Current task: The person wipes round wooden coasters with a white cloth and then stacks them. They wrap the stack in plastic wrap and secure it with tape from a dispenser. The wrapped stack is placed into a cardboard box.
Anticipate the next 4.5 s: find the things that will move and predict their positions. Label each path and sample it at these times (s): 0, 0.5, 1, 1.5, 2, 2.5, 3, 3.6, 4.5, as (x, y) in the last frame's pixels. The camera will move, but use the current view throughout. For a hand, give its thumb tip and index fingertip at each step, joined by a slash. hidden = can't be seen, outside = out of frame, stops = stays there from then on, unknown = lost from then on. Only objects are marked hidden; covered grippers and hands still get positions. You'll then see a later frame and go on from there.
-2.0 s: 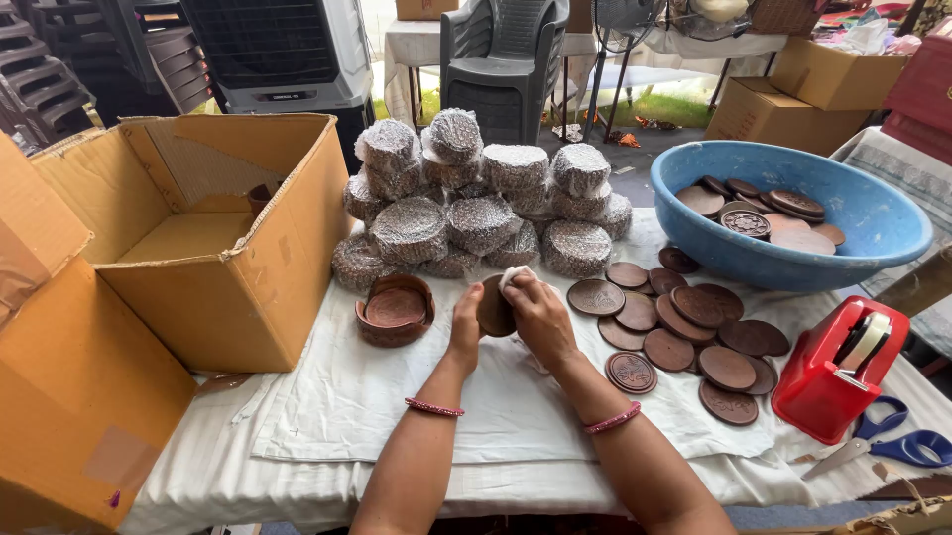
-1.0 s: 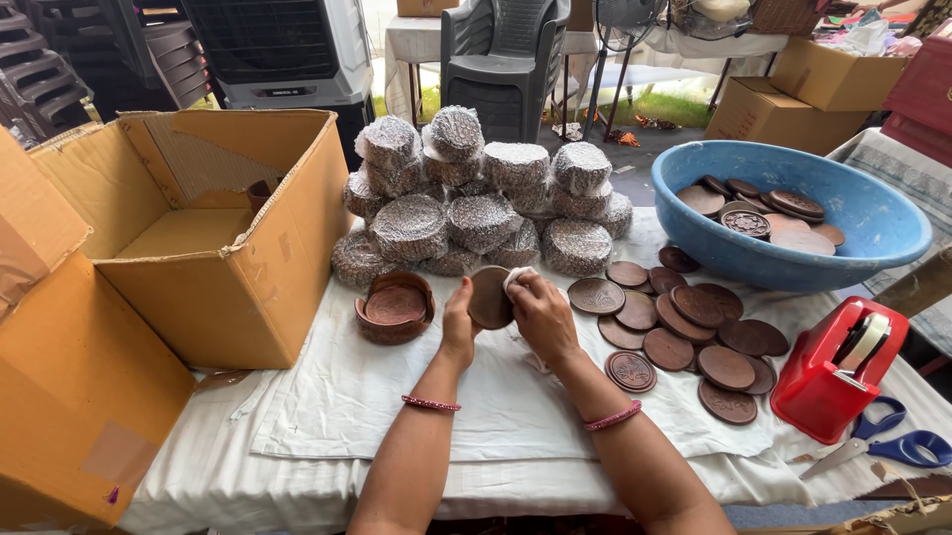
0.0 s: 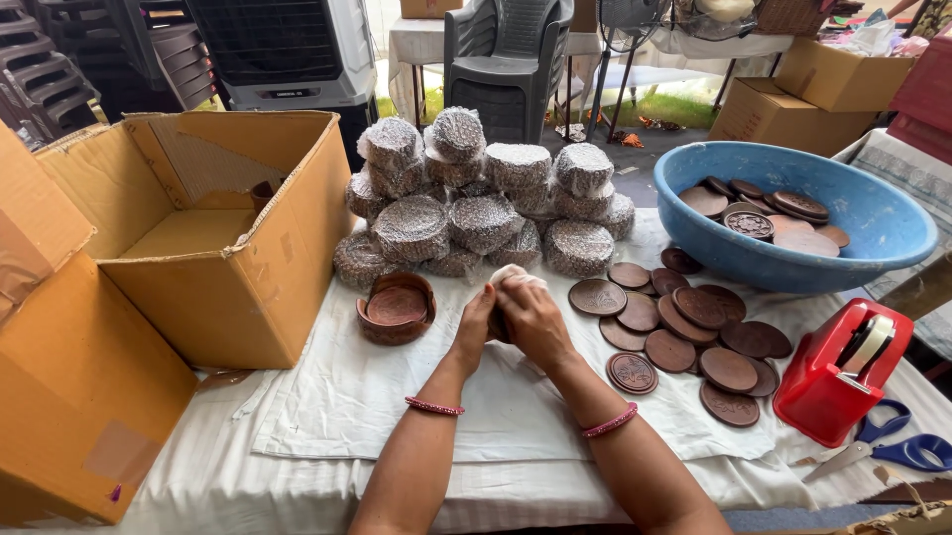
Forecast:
round wooden coaster: (500, 318) (476, 283) (498, 309) (491, 301) (495, 305) (499, 307) (491, 290) (491, 298) (482, 296)
white wiping cloth: (512, 276) (509, 299) (531, 331) (531, 334) (531, 336) (531, 335) (526, 335) (532, 291) (505, 279)
left hand: (487, 284)/(510, 287) (444, 280)/(461, 271) (510, 318)/(508, 290) (502, 301)/(494, 285) (507, 304)/(499, 295) (504, 309)/(496, 293) (480, 285)/(467, 274) (462, 276)/(504, 267) (450, 274)/(496, 267)
right hand: (504, 310)/(499, 289) (488, 324)/(475, 310) (513, 301)/(514, 282) (520, 291)/(514, 281) (512, 297)/(511, 281) (519, 306)/(509, 289) (516, 289)/(514, 282) (508, 302)/(500, 274) (500, 303)/(492, 286)

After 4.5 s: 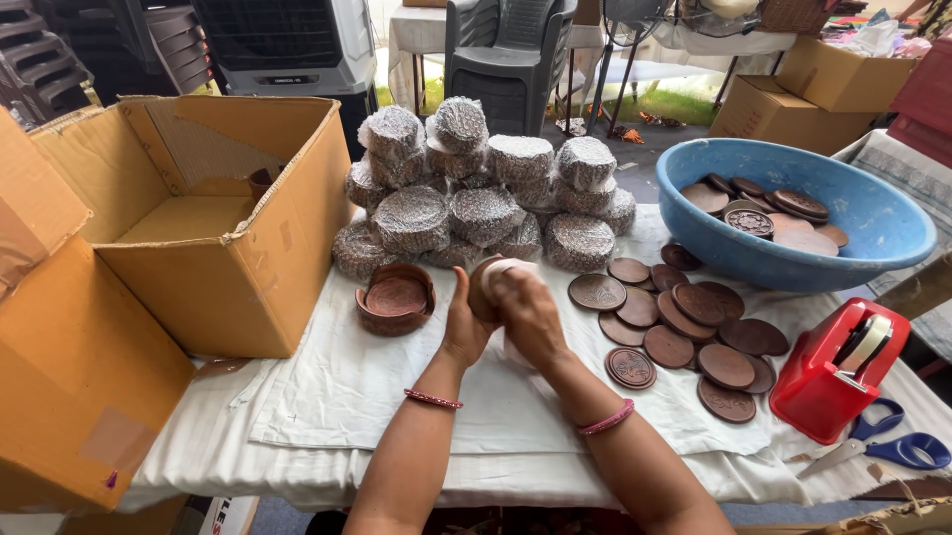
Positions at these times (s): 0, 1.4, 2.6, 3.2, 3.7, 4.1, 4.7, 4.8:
white wiping cloth: (509, 273) (504, 292) (501, 300) (505, 298) (509, 291) (509, 298) (520, 283) (521, 286)
left hand: (453, 267)/(500, 261) (459, 272)/(478, 261) (475, 275)/(501, 265) (476, 275)/(507, 269) (471, 277)/(501, 269) (461, 273)/(495, 269) (475, 276)/(502, 267) (465, 275)/(493, 267)
right hand: (504, 297)/(495, 281) (491, 319)/(499, 309) (486, 313)/(481, 305) (500, 307)/(493, 299) (487, 312)/(479, 292) (490, 325)/(472, 304) (509, 299)/(505, 283) (510, 301)/(509, 291)

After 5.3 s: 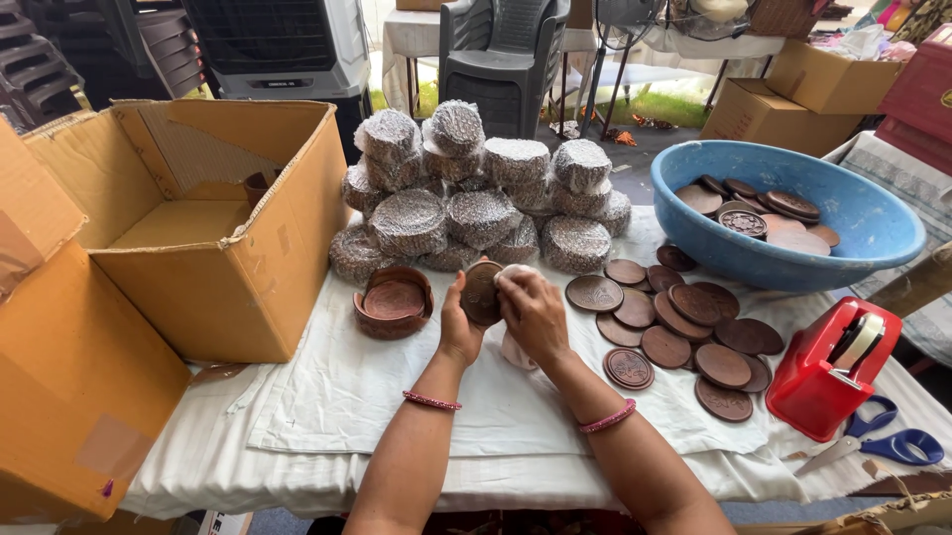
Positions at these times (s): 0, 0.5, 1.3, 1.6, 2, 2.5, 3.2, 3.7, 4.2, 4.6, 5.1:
left hand: (456, 273)/(483, 260) (457, 273)/(491, 264) (461, 271)/(493, 261) (465, 270)/(496, 260) (462, 270)/(495, 258) (460, 270)/(493, 258) (450, 271)/(481, 254) (452, 272)/(482, 255) (468, 276)/(498, 272) (463, 274)/(491, 261) (447, 272)/(474, 255)
right hand: (502, 297)/(501, 277) (499, 299)/(495, 278) (495, 300)/(483, 274) (494, 301)/(483, 274) (488, 310)/(473, 285) (497, 290)/(494, 270) (490, 296)/(502, 271) (494, 295)/(507, 271) (480, 312)/(484, 277) (491, 300)/(503, 270) (491, 300)/(505, 282)

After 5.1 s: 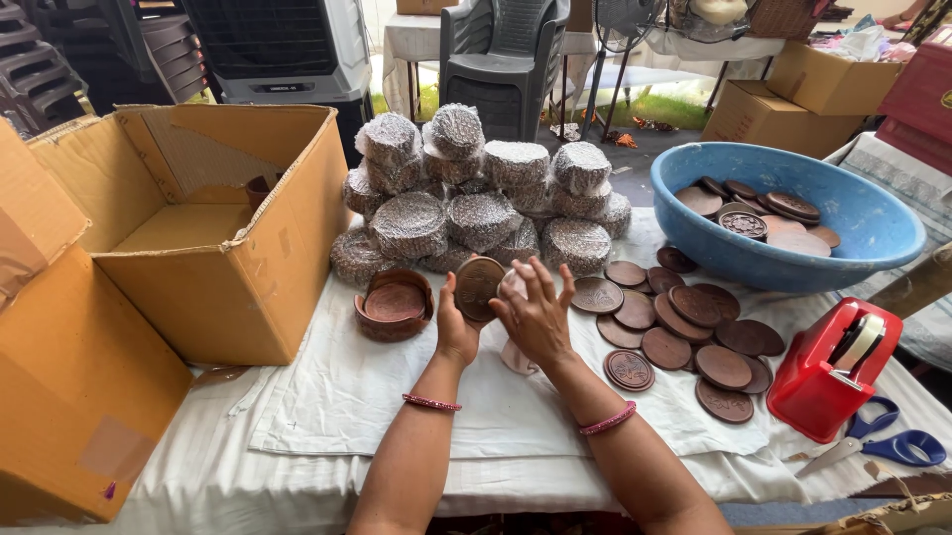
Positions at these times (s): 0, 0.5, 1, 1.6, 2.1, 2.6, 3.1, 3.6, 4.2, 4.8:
round wooden coaster: (478, 288) (475, 285) (467, 285) (474, 287) (480, 297) (470, 287) (476, 283) (430, 271) (395, 299) (385, 302)
white wiping cloth: (513, 287) (488, 306) (494, 307) (509, 291) (507, 277) (499, 301) (492, 295) (507, 301) (514, 314) (549, 317)
left hand: (447, 274)/(475, 258) (444, 276)/(470, 256) (432, 279)/(465, 266) (441, 276)/(474, 265) (464, 278)/(497, 274) (438, 276)/(468, 267) (448, 275)/(488, 270) (405, 274)/(424, 262) (385, 289)/(364, 276) (486, 284)/(480, 274)
right hand: (491, 302)/(505, 284) (466, 343)/(466, 310) (471, 333)/(477, 311) (490, 304)/(502, 278) (485, 306)/(493, 269) (473, 331)/(480, 305) (472, 332)/(468, 301) (504, 313)/(489, 298) (513, 298)/(512, 294) (568, 296)/(572, 303)

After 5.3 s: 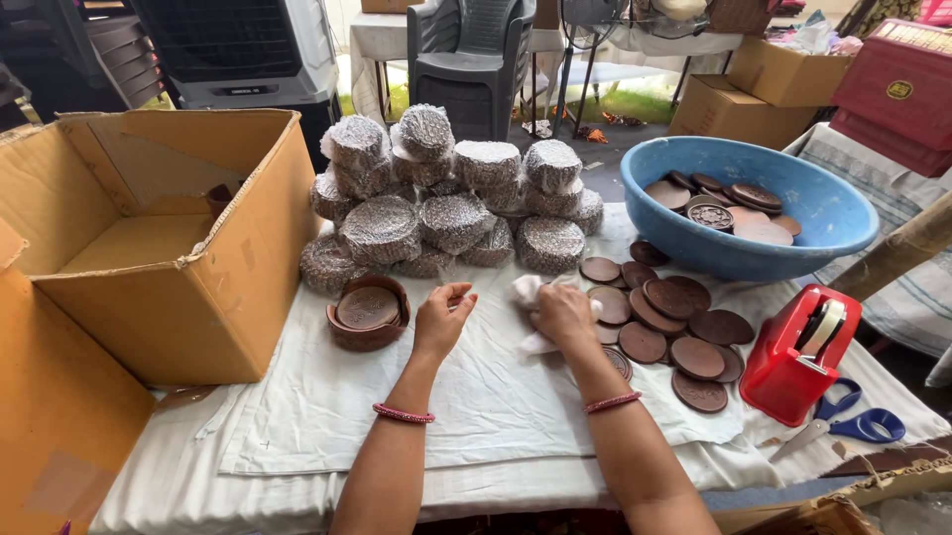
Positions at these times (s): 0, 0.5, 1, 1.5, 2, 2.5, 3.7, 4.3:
round wooden coaster: hidden (455, 279) (461, 281) (464, 292) (471, 307) (457, 297) (468, 278) (463, 296)
white wiping cloth: (535, 309) (478, 295) (473, 296) (488, 276) (488, 282) (492, 285) (494, 300) (504, 279)
left hand: (474, 296)/(468, 286) (422, 274)/(460, 269) (429, 277)/(467, 274) (434, 278)/(472, 274) (449, 286)/(483, 282) (435, 284)/(469, 276) (426, 278)/(476, 288) (436, 277)/(471, 274)
right hand: (539, 312)/(549, 307) (479, 318)/(474, 299) (469, 317)/(473, 300) (490, 298)/(494, 260) (493, 294)/(488, 274) (490, 305)/(473, 282) (461, 323)/(440, 315) (490, 297)/(479, 274)

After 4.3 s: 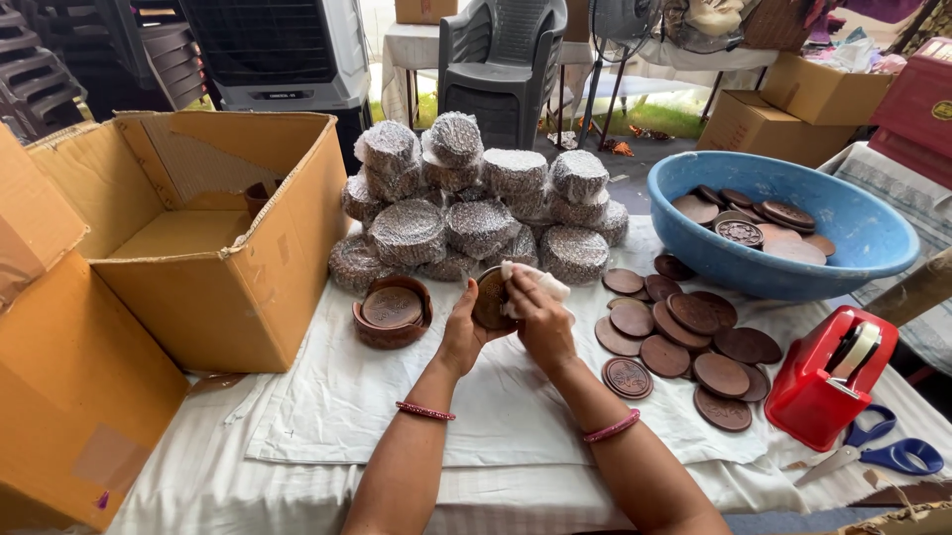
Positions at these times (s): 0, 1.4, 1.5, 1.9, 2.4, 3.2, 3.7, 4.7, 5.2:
round wooden coaster: (492, 299) (480, 303) (486, 279) (487, 278) (487, 302) (487, 308) (483, 296) (477, 308) (470, 292)
white wiping cloth: (533, 284) (523, 298) (517, 303) (518, 306) (528, 285) (528, 286) (520, 306) (521, 291) (522, 296)
left hand: (467, 279)/(500, 278) (460, 282)/(495, 281) (450, 281)/(497, 285) (447, 280)/(497, 287) (461, 282)/(498, 280) (463, 284)/(499, 284) (441, 281)/(474, 277) (448, 280)/(485, 269) (433, 278)/(468, 269)
right hand: (518, 301)/(508, 278) (506, 315)/(478, 303) (496, 323)/(468, 313) (491, 316)/(470, 313) (512, 310)/(496, 285) (510, 310)/(500, 274) (507, 301)/(520, 270) (492, 320)/(478, 292) (491, 319)/(485, 280)

